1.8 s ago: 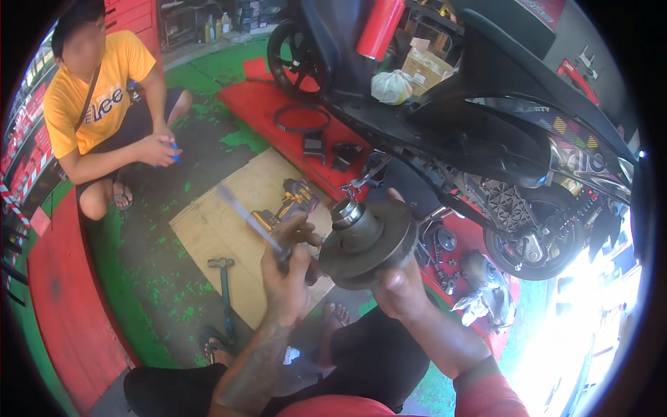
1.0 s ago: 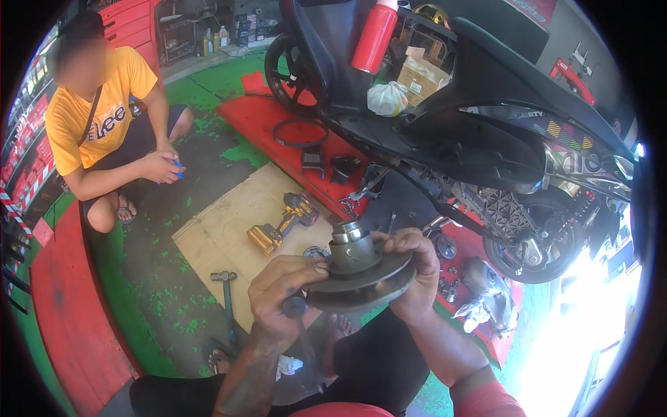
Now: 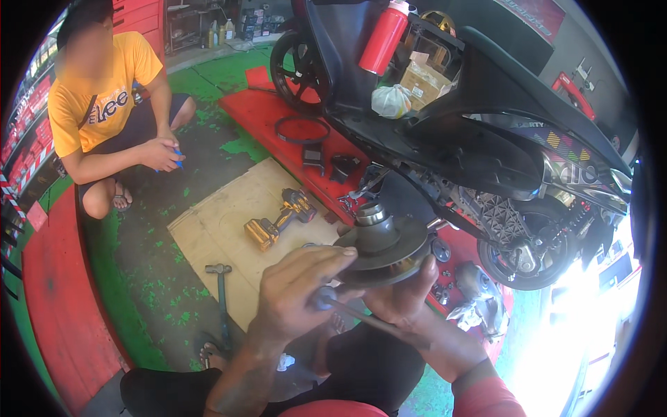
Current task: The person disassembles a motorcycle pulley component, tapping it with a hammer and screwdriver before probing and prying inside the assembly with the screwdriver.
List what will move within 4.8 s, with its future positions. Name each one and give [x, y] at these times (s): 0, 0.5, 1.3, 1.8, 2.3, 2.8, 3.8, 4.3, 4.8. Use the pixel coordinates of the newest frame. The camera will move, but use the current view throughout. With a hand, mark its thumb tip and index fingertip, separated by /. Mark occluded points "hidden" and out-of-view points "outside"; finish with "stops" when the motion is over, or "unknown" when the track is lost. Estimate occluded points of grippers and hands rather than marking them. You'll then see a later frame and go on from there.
round metal pulley assembly: [380, 248] [391, 249] [396, 250] [397, 251] [397, 253] [391, 253] [394, 263] [393, 264] [397, 269]
long flathead screwdriver with black handle: [365, 318] [331, 284] [332, 289] [372, 322] [376, 337] [364, 329] [379, 351] [384, 354] [388, 363]
left hand: [355, 287]/[352, 256] [358, 294]/[339, 252] [371, 298]/[348, 256] [376, 302]/[363, 271] [375, 302]/[367, 276] [370, 301]/[360, 273] [367, 306]/[369, 289] [369, 305]/[375, 290] [367, 307]/[381, 299]
right hand: [430, 261]/[369, 211] [449, 244]/[361, 215] [441, 232]/[360, 215] [434, 230]/[362, 212] [430, 232]/[366, 215] [433, 236]/[367, 219] [431, 246]/[372, 228] [429, 246]/[371, 233] [429, 246]/[377, 236]

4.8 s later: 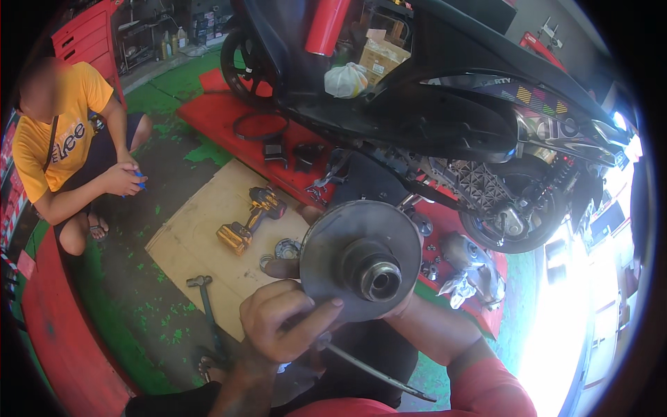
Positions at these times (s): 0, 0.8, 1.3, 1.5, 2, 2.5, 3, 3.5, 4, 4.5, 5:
round metal pulley assembly: [362, 261] [356, 255] [378, 221] [392, 218] [416, 227] [421, 241] [416, 247] [417, 241] [421, 234] [411, 246] [405, 253]
long flathead screwdriver with black handle: [363, 366] [359, 348] [310, 266] [315, 265] [349, 278] [352, 285] [359, 293] [353, 285] [350, 272] [351, 284] [355, 293]
left hand: [333, 307]/[342, 300] [332, 301]/[328, 283] [293, 296]/[283, 274] [291, 299]/[289, 274] [333, 309]/[335, 283] [341, 303]/[334, 292] [353, 313]/[341, 318] [340, 310]/[333, 301] [326, 294]/[315, 286] [329, 305]/[320, 304] [341, 315]/[334, 317]
right hand: [397, 228]/[339, 226] [400, 222]/[339, 223] [427, 205]/[367, 182] [444, 209]/[393, 180] [462, 202]/[424, 185] [459, 196]/[435, 206] [447, 199]/[421, 209] [438, 199]/[425, 207] [439, 201]/[426, 207] [435, 201]/[424, 211] [423, 204]/[411, 221]

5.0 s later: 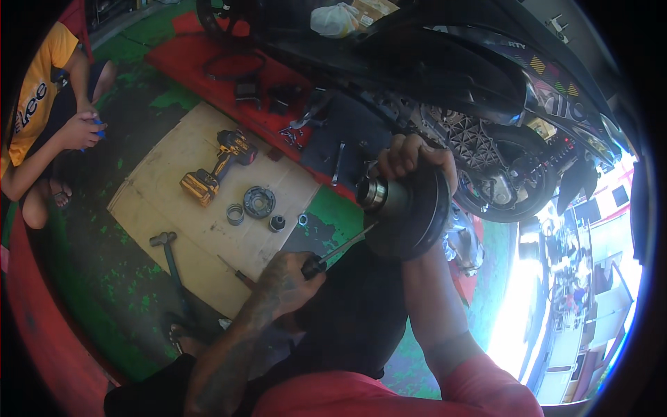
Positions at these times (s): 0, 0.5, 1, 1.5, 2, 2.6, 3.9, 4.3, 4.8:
round metal pulley assembly: [404, 206] [407, 214] [397, 202] [397, 205] [391, 209] [394, 205] [359, 178] [341, 160] [277, 172]
long flathead screwdriver with black handle: [337, 250] [327, 259] [318, 237] [331, 256] [330, 256] [323, 247] [212, 255] [244, 267] [244, 267]
left hand: [320, 276]/[312, 278] [320, 291]/[308, 295] [310, 263]/[298, 256] [324, 290]/[315, 292] [329, 287]/[316, 294] [315, 266]/[305, 276] [218, 271]/[215, 262] [241, 232]/[237, 208] [195, 225]/[180, 206]
right hand: [429, 151]/[414, 168] [432, 156]/[417, 177] [421, 147]/[411, 165] [409, 139]/[404, 165] [396, 139]/[390, 169] [400, 138]/[394, 168] [400, 133]/[363, 146] [405, 124]/[327, 132] [344, 137]/[265, 131]

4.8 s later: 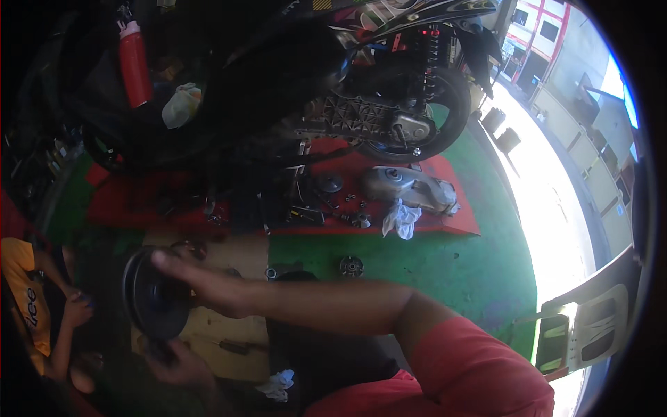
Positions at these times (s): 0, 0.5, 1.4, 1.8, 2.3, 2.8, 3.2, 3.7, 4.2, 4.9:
round metal pulley assembly: [156, 294] [154, 317] [188, 308] [180, 313] [182, 308] [188, 307] [192, 316] [194, 313] [192, 305] [192, 303]
left hand: [163, 340]/[147, 333] [155, 363]/[148, 357] [174, 339]/[174, 340] [176, 345]/[171, 342] [176, 337]/[172, 338] [179, 333]/[172, 331] [186, 334]/[172, 320] [191, 334]/[178, 320] stops
right hand: [157, 259]/[147, 266] [167, 355]/[155, 261] [210, 307]/[174, 284] [194, 314]/[162, 288] [185, 315]/[161, 296] [196, 339]/[174, 289] [206, 378]/[177, 265] [208, 374]/[176, 261] [201, 367]/[183, 253] [200, 362]/[188, 254]

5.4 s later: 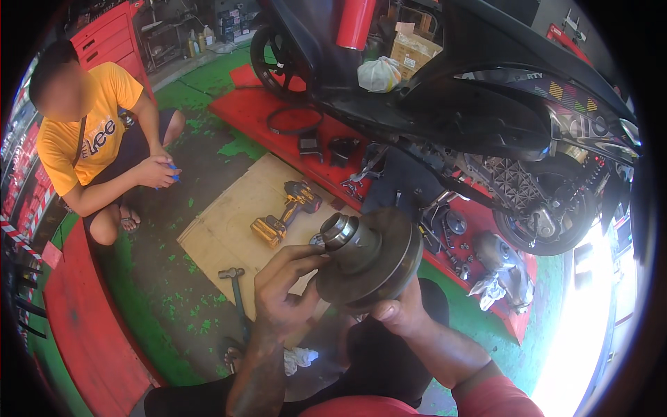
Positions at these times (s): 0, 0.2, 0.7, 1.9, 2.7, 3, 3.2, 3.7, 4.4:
round metal pulley assembly: [368, 256] [372, 255] [374, 254] [354, 265] [365, 263] [363, 259] [359, 264] [359, 269] [365, 261]
left hand: [322, 282]/[328, 262] [324, 283]/[330, 262] [325, 284]/[330, 264] [346, 318]/[333, 303] [348, 301]/[341, 277] [353, 298]/[339, 272] [358, 309]/[343, 279] [349, 315]/[337, 295] [335, 301]/[342, 292]
right hand: [364, 316]/[383, 213] [382, 312]/[384, 214] [410, 284]/[368, 222] [418, 239]/[340, 232] [435, 267]/[350, 231] [415, 266]/[343, 232] [412, 258]/[339, 236] [410, 247]/[340, 245] [407, 273]/[351, 238]

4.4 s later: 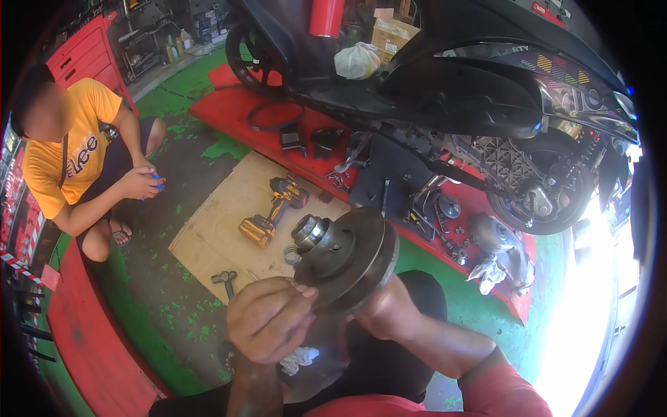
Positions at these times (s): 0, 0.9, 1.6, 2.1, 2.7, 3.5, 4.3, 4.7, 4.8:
round metal pulley assembly: [343, 261] [351, 267] [353, 263] [358, 266] [349, 260] [348, 256] [351, 260] stops
left hand: [315, 305]/[320, 296] [317, 300]/[320, 305] [308, 300]/[306, 300] [313, 305]/[313, 303] [310, 299]/[308, 295] [305, 289]/[306, 293] [303, 293]/[307, 293] [308, 295]/[314, 293] [308, 296]/[313, 294]
right hand: [388, 272]/[328, 236] [365, 318]/[327, 251] [343, 339]/[341, 239] [361, 342]/[346, 239] [359, 307]/[338, 235] [353, 300]/[343, 226] [344, 318]/[362, 215] [355, 315]/[361, 215] [353, 317]/[358, 216]

